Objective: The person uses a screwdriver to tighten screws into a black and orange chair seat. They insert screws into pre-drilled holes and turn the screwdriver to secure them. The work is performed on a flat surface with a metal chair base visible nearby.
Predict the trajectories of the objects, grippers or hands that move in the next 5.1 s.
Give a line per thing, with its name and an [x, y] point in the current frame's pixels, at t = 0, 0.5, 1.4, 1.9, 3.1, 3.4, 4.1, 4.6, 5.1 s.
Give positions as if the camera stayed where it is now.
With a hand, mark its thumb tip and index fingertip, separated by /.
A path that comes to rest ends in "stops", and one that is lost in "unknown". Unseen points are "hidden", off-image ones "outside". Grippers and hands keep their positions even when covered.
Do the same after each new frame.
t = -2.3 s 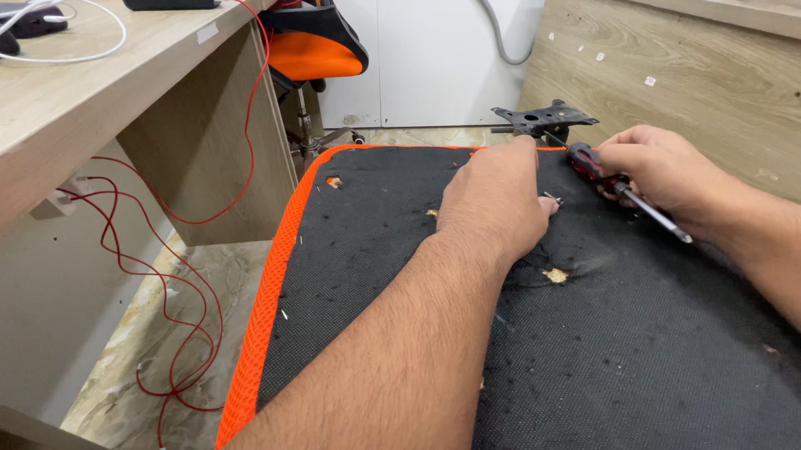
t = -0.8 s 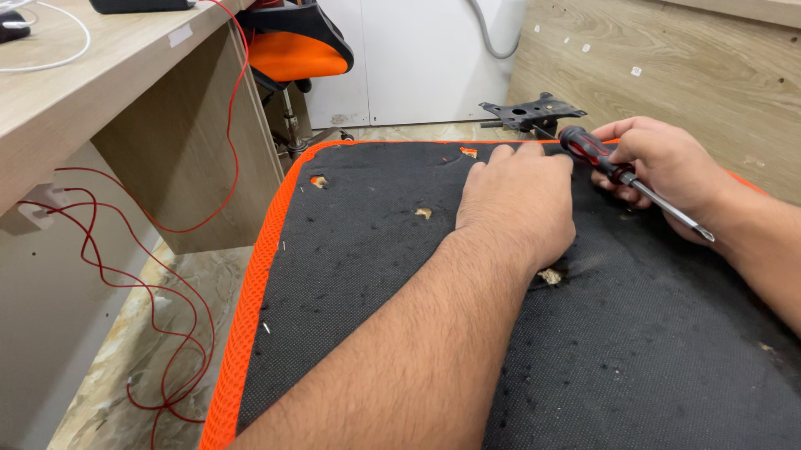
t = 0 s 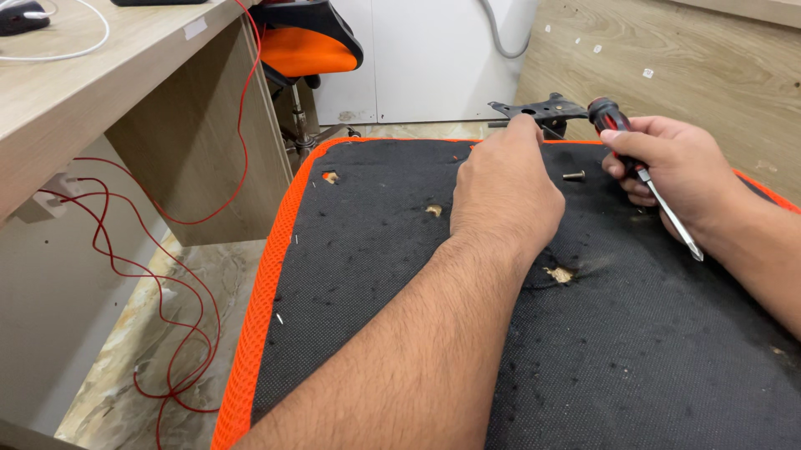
red and black screwdriver: [640, 170] [629, 174] [628, 184] [630, 189] [612, 191] [614, 193] [636, 191] [657, 191] [689, 186]
metal screw: hidden hidden hidden hidden hidden hidden hidden [552, 195] [576, 192]
left hand: [529, 179]/[532, 143] [539, 182]/[524, 150] [523, 194]/[511, 163] [508, 205]/[511, 164] [501, 210]/[496, 188] [507, 211]/[498, 182] [517, 208]/[519, 169] [551, 204]/[548, 164] [577, 206]/[569, 165]
right hand: [612, 136]/[608, 143] [604, 136]/[593, 140] [604, 135]/[605, 144] [612, 138]/[596, 145] [588, 140]/[577, 150] [587, 144]/[586, 158] [617, 139]/[608, 149] [636, 137]/[618, 147] [670, 126]/[643, 140]

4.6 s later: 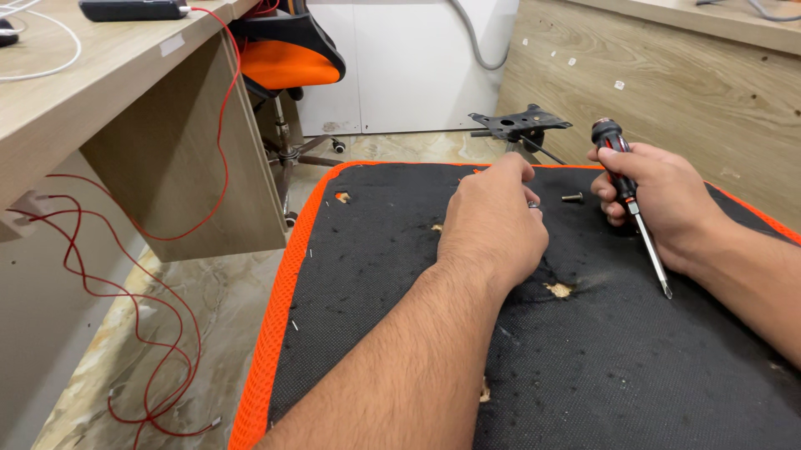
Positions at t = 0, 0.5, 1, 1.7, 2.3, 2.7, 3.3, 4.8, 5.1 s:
red and black screwdriver: [630, 200] [658, 196] [638, 190] [628, 191] [654, 197] [664, 198] [663, 201] [643, 206] [638, 206]
metal screw: [532, 205] [555, 202] [538, 205] hidden hidden hidden hidden [525, 205] [533, 210]
left hand: [532, 214]/[527, 176] [556, 215]/[548, 177] [539, 217]/[528, 183] [490, 166]/[473, 147] [500, 157]/[479, 146] [503, 158]/[482, 147] [526, 170]/[511, 158] [534, 213]/[535, 198] [534, 223]/[545, 206]
right hand: [608, 150]/[593, 159] [638, 139]/[615, 153] [618, 137]/[603, 151] [595, 143]/[602, 153] [621, 147]/[623, 158] [624, 154]/[636, 164] [650, 139]/[626, 155] [632, 143]/[613, 165] [620, 149]/[618, 167]

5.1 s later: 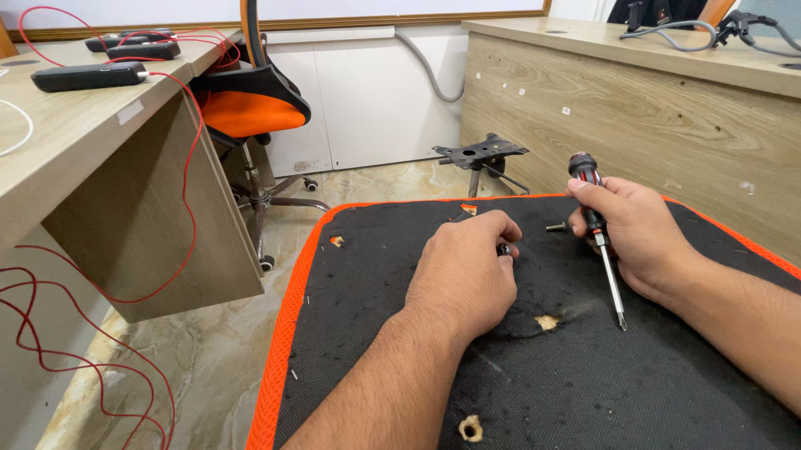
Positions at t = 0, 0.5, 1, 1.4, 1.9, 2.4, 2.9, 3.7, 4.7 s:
red and black screwdriver: [598, 234] [601, 222] [613, 219] [552, 257] [556, 257] [556, 258] [556, 261] [558, 258] [566, 122]
metal screw: [503, 249] [458, 215] [463, 216] [469, 202] hidden hidden hidden hidden [480, 191]
left hand: [505, 261]/[514, 243] [463, 221]/[450, 216] [468, 226]/[462, 216] [478, 206]/[477, 202] [467, 200]/[460, 191] [459, 199]/[460, 191] [461, 205]/[468, 193] [469, 204]/[463, 193] [484, 197]/[479, 190]
right hand: [575, 184]/[575, 199] [598, 173]/[598, 189] [604, 169]/[603, 189] [520, 275]/[532, 264] [513, 271]/[521, 261] [512, 272]/[521, 262] [512, 276]/[517, 259] [513, 273]/[523, 261] [592, 85]/[585, 97]

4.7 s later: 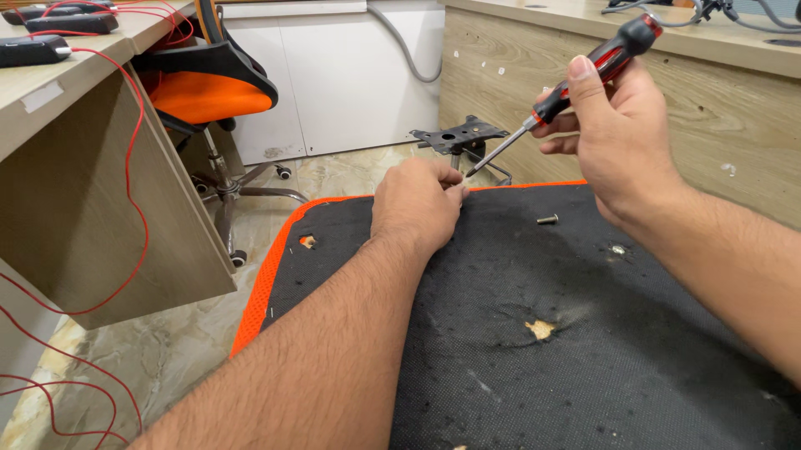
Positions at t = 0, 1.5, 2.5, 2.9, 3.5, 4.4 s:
red and black screwdriver: [554, 104] [485, 106] [473, 106] [477, 105] [476, 108] [473, 110]
right hand: [583, 61]/[574, 75] [463, 147]/[455, 153] [458, 148]/[454, 153] [457, 142]/[454, 150] [460, 152]/[470, 154] [456, 149]/[465, 154]

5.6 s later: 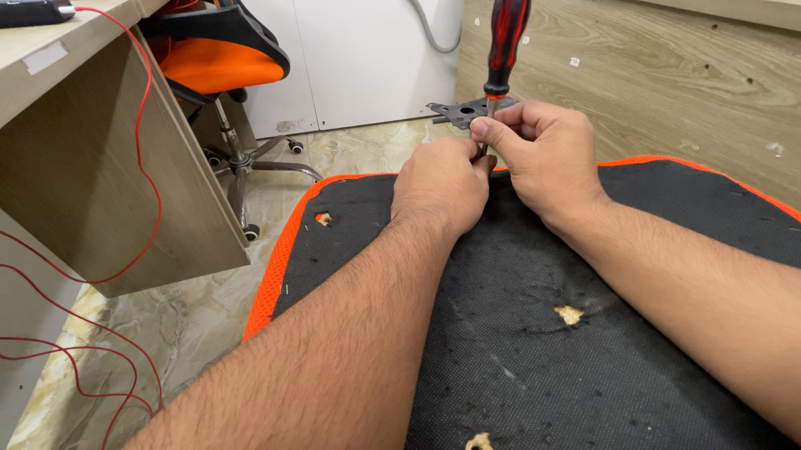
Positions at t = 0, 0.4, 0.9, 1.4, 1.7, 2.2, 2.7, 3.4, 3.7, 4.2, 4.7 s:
right hand: [483, 126]/[486, 131] [481, 126]/[486, 129] [482, 117]/[477, 121] [480, 125]/[478, 127] [485, 120]/[476, 119] [492, 126]/[480, 132] [482, 127]/[481, 132] [477, 129]/[476, 130] [475, 128]/[470, 127] [476, 132]/[477, 136] [477, 132]/[480, 133]

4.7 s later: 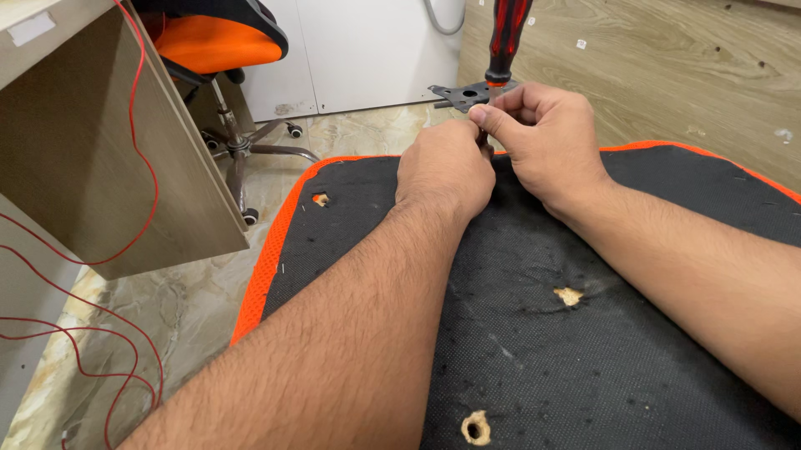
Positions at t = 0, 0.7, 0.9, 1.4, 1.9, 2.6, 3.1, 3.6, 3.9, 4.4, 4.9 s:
left hand: [486, 145]/[478, 154] [489, 145]/[480, 152] [490, 143]/[480, 151] [490, 143]/[479, 153] [490, 139]/[481, 151] [487, 143]/[483, 147] [482, 143]/[480, 154] [488, 130]/[491, 132] [493, 126]/[488, 132] [488, 127]/[477, 133] [488, 132]/[487, 138]

